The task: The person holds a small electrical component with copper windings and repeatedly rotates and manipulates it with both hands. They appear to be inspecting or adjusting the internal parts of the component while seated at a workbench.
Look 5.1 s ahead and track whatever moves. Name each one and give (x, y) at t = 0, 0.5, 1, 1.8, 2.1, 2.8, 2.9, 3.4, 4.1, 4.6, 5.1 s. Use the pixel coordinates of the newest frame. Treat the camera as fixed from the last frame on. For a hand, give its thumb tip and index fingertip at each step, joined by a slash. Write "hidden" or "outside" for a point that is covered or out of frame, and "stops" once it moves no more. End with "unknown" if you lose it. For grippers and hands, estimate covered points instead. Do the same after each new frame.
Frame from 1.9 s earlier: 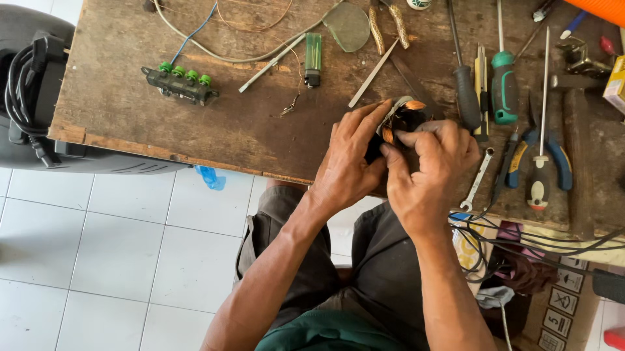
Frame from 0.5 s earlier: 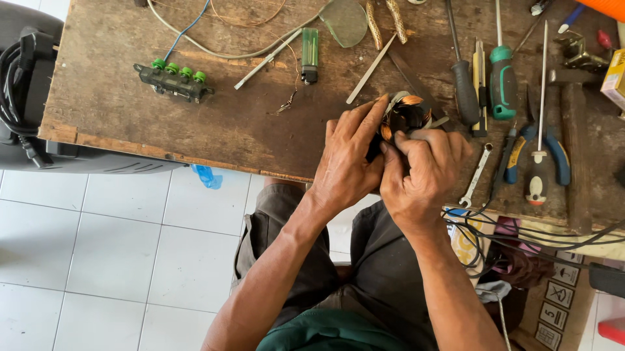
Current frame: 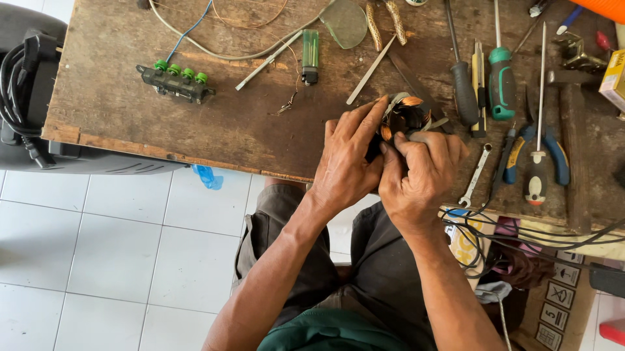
small motor stator with copper windings: (404, 118) (409, 124) (408, 115) (415, 122) (409, 112) (406, 103) (404, 101) (404, 107) (403, 109) (401, 108) (397, 106)
left hand: (379, 153)/(385, 99) (392, 160)/(391, 98) (410, 151)/(383, 103) (408, 159)/(395, 96) (413, 151)/(408, 80) (427, 139)/(401, 70) (429, 137)/(398, 66) (419, 142)/(393, 65) (427, 148)/(398, 83) (430, 140)/(396, 82) (425, 137)/(386, 72)
right hand: (388, 135)/(395, 143) (400, 151)/(438, 125) (421, 135)/(436, 108) (408, 143)/(439, 98) (419, 131)/(438, 89) (437, 112)/(426, 78) (442, 110)/(427, 75) (422, 115)/(424, 80) (412, 118)/(420, 83) (411, 113)/(414, 86) (415, 128)/(419, 93)

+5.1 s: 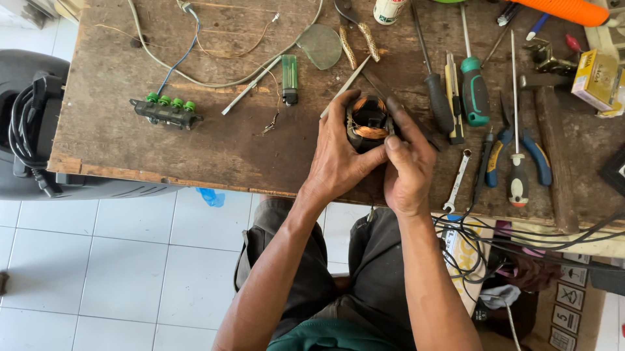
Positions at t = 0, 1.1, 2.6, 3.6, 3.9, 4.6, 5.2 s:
left hand: (397, 149)/(358, 90) (394, 155)/(363, 99) (374, 143)/(358, 87) (371, 152)/(368, 103) (373, 151)/(367, 102) (362, 156)/(369, 107) (360, 152)/(362, 110)
right hand: (386, 142)/(390, 108) (383, 144)/(415, 99) (379, 143)/(403, 104) (383, 148)/(403, 106) (392, 144)/(403, 115) (391, 143)/(400, 129) (390, 145)/(397, 134)

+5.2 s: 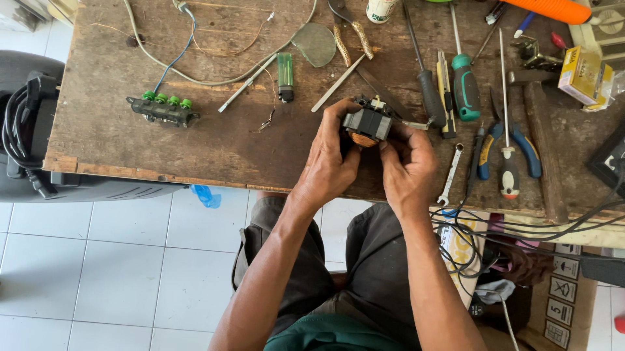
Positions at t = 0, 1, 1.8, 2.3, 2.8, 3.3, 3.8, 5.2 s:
small motor stator with copper windings: (368, 123) (373, 122) (376, 121) (376, 121) (375, 121) (375, 121) (376, 124) (381, 120)
left hand: (355, 147)/(357, 105) (367, 150)/(360, 107) (363, 153)/(366, 107) (364, 154)/(366, 108) (364, 155)/(365, 108) (351, 152)/(367, 107) (353, 145)/(367, 107) (362, 138)/(371, 104)
right hand: (384, 140)/(392, 129) (389, 145)/(391, 140) (379, 143)/(383, 141) (383, 142)/(386, 140) (378, 141)/(385, 141) (379, 142)/(386, 143) (378, 147)/(385, 145) (380, 153)/(387, 151)

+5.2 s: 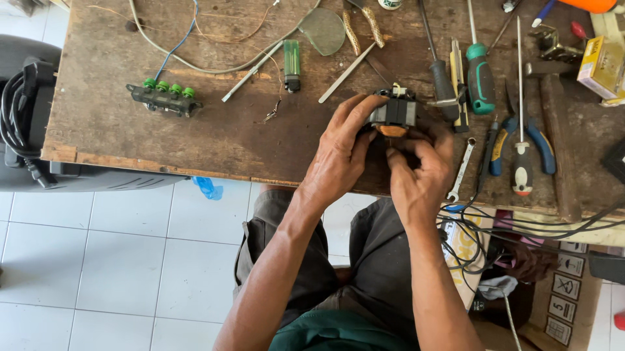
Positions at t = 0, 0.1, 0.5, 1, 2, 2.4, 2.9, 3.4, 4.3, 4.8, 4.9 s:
small motor stator with copper windings: (393, 112) (395, 109) (388, 110) (391, 96) (392, 103) (391, 103) (397, 107) stops
left hand: (372, 131)/(384, 95) (374, 129)/(386, 91) (364, 119)/(374, 77) (361, 115)/(361, 87) (369, 124)/(366, 86) (370, 126)/(365, 86) (373, 127)/(372, 84) (370, 129)/(373, 88) (366, 118)/(372, 86) stops
right hand: (390, 146)/(397, 144) (395, 156)/(401, 151) (375, 138)/(437, 72) (383, 126)/(427, 82) (380, 129)/(429, 95) (383, 129)/(423, 88) (373, 136)/(425, 85) (370, 138)/(427, 93) (369, 137)/(423, 91) (374, 138)/(422, 91) (375, 138)/(421, 89)

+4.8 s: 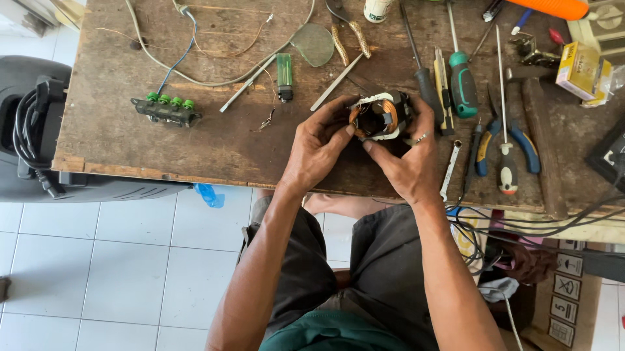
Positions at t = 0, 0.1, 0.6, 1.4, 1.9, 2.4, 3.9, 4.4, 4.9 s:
left hand: (353, 126)/(353, 95) (352, 126)/(352, 96) (351, 123)/(354, 99) (346, 119)/(344, 97) (346, 120)/(340, 99) (369, 119)/(355, 100) (361, 112)/(345, 108) (346, 107)/(345, 113) (352, 126)/(342, 110)

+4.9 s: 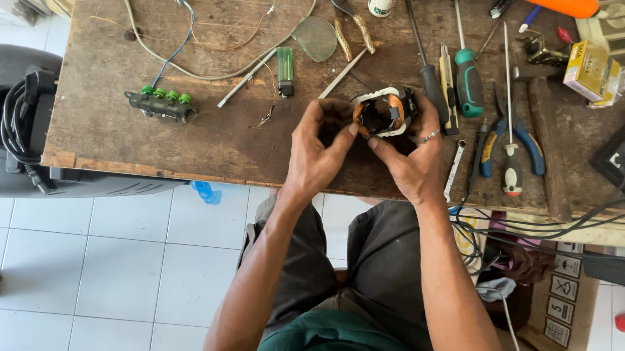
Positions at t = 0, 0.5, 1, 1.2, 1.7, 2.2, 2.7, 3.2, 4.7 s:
left hand: (356, 124)/(346, 107) (356, 129)/(350, 89) (357, 125)/(358, 99) (357, 124)/(356, 99) (350, 119)/(357, 97) (358, 133)/(354, 96) (364, 131)/(355, 93) (371, 129)/(351, 92) (359, 132)/(357, 93)

